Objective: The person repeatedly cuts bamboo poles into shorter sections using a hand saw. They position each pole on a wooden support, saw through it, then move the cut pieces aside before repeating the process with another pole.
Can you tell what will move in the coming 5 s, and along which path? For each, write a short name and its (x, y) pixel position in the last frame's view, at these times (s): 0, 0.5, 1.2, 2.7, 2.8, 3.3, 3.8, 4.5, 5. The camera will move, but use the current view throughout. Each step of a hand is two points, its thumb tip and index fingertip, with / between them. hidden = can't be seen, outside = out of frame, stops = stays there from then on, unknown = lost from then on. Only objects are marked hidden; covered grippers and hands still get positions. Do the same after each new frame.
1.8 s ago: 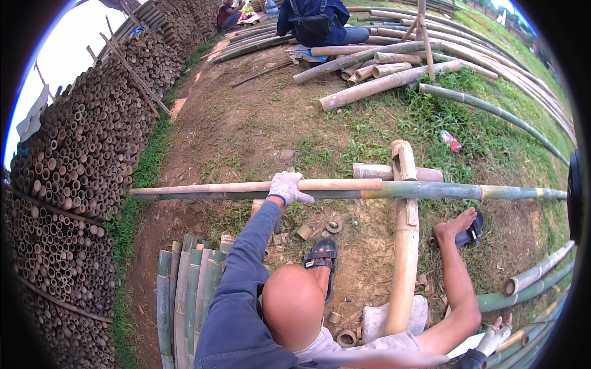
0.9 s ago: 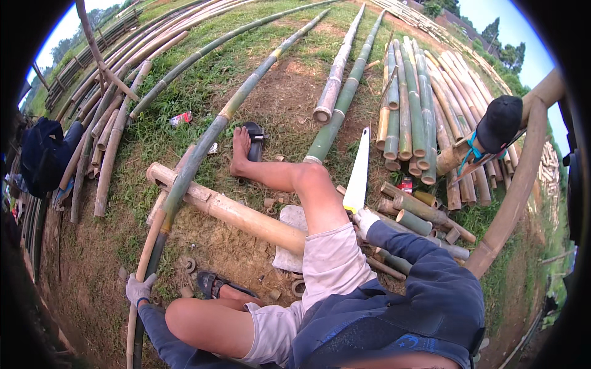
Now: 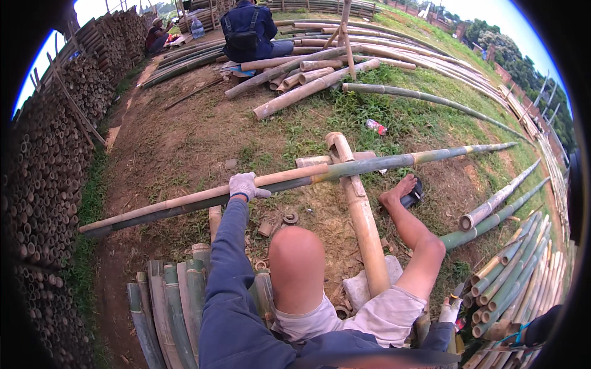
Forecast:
hand saw with yellow and black handle: (456, 293) (466, 199) (338, 185) (337, 182) (332, 167) (337, 177) (343, 198) (342, 206) (331, 168)
thin tan bamboo measuring strip: (217, 192) (200, 198) (241, 183) (247, 177) (241, 180) (231, 185) (247, 177) (259, 163) (259, 163)
left hand: (270, 197)/(252, 182) (272, 197)/(252, 181) (267, 197)/(250, 182) (270, 192)/(251, 184) (272, 191)/(251, 184) (275, 190)/(253, 183) (271, 191)/(251, 184) (304, 192)/(293, 180) (304, 190)/(291, 178)
right hand: (446, 297)/(457, 293) (461, 253)/(463, 240) (337, 229)/(344, 218) (343, 216)/(348, 201) (336, 196)/(342, 184) (341, 215)/(346, 201) (350, 234)/(355, 217) (348, 243)/(354, 224) (335, 200)/(342, 182)

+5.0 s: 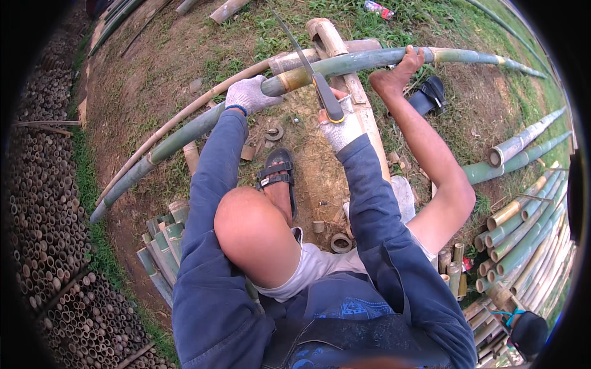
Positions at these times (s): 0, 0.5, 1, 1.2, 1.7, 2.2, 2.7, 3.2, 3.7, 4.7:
hand saw with yellow and black handle: (310, 72) (323, 100) (345, 155) (320, 98) (337, 144) (348, 164) (338, 137) (318, 90) (318, 88) (343, 161)
right hand: (322, 115)/(328, 89) (336, 154)/(344, 129) (357, 211)/(367, 188) (321, 138)/(330, 111) (342, 186)/(350, 160) (359, 229)/(373, 202) (355, 186)/(360, 165) (321, 130)/(330, 103) (326, 127)/(331, 102) (353, 217)/(362, 191)

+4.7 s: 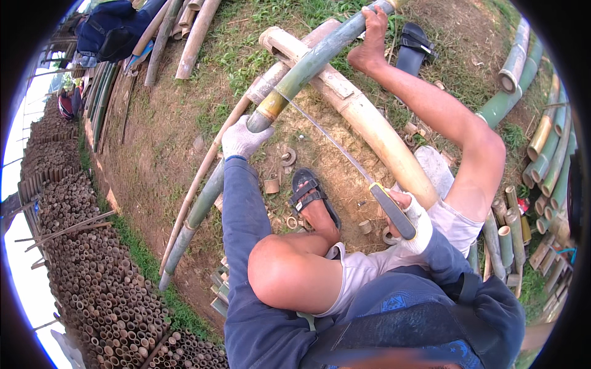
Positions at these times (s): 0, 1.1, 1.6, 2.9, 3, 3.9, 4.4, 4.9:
hand saw with yellow and black handle: (356, 166) (301, 115) (291, 104) (292, 111) (296, 115) (353, 172) (334, 146) (302, 115)
right hand: (386, 216)/(384, 189) (330, 152)/(322, 124) (312, 138)/(303, 113) (315, 141)/(308, 114) (320, 145)/(314, 117) (389, 212)/(387, 188) (356, 182)/(351, 154) (326, 155)/(321, 133)

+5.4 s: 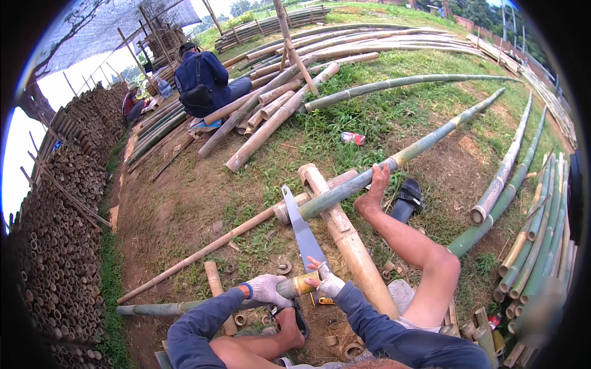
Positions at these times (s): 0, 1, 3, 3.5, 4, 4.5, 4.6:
short green bamboo section: (222, 303) (273, 299) outside outside outside hidden hidden
left hand: (289, 305)/(288, 286) (202, 298)/(213, 294) outside outside outside (237, 285)/(229, 265) (267, 265)/(264, 242)
right hand: (302, 285)/(309, 256) (413, 233)/(419, 217) (198, 299)/(194, 290) (342, 208)/(331, 205) (476, 195)/(467, 184) (430, 229)/(425, 212) (407, 253)/(405, 236)

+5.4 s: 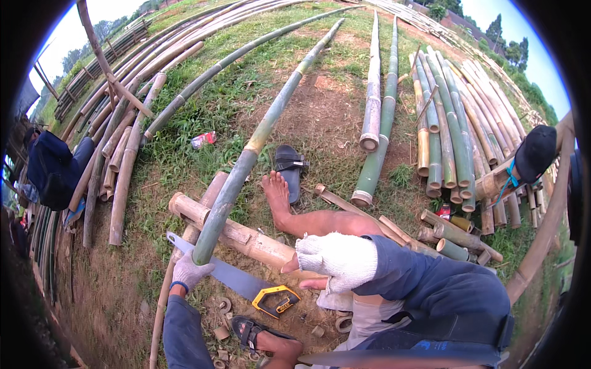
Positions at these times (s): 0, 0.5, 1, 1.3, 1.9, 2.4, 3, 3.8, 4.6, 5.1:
long green bamboo pole: (256, 145) (223, 204) (222, 199) (221, 208) (199, 258) (201, 267) (201, 267) (201, 267) (214, 240) (212, 240)
thin tan bamboo measuring strip: (165, 291) (165, 291) (165, 291) (165, 291) (165, 291) (150, 331) (135, 330) (169, 329) (185, 281) (187, 269)
left hand: (212, 268)/(199, 256) outside/(153, 366) (213, 258)/(192, 241) (208, 281)/(191, 267) (180, 340)/(167, 335) (179, 294)/(163, 284) (148, 285)/(138, 290) (190, 295)/(181, 290) (204, 275)/(191, 267) (204, 276)/(187, 265)
right hand: (306, 288)/(289, 268) (324, 283)/(309, 255) (325, 293)/(301, 277) (314, 299)/(290, 283) (332, 280)/(305, 263) (324, 288)/(297, 270) (331, 261)/(303, 248) (227, 202)/(201, 208) (231, 204)/(212, 196) (230, 216)/(209, 207)

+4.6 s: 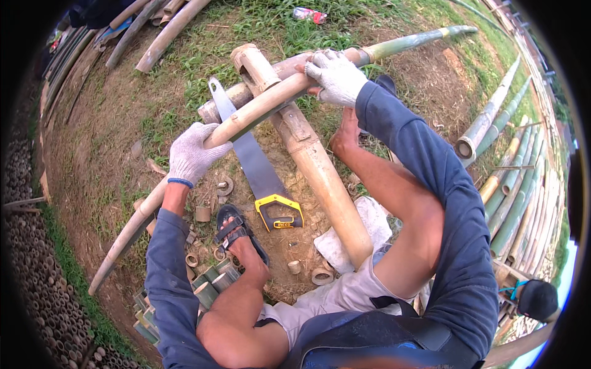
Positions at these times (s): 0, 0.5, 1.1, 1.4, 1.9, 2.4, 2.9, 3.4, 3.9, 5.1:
long green bamboo pole: (268, 115) (266, 115) (258, 119) (254, 125) (248, 126) (270, 113) stops
thin tan bamboo measuring strip: (208, 146) (218, 134) (214, 138) (207, 144) (195, 152) (215, 128) (223, 131) (189, 149) (188, 147) (143, 165)
left hand: (230, 147)/(219, 130) (227, 147)/(215, 125) (230, 145)/(217, 123) (223, 151)/(208, 130) (202, 160)/(187, 146) (232, 134)/(216, 126) (257, 123)/(239, 116) (267, 115)/(245, 107) (267, 113)/(247, 107) (189, 149)/(171, 132)
right hand: (310, 91)/(296, 69) (298, 102)/(283, 78) (299, 102)/(285, 78) (293, 98)/(285, 79) (291, 90)/(284, 75) (322, 75)/(317, 61) (342, 71)/(336, 56) (354, 57)/(343, 43) (355, 57)/(345, 42) (319, 66)/(303, 49)

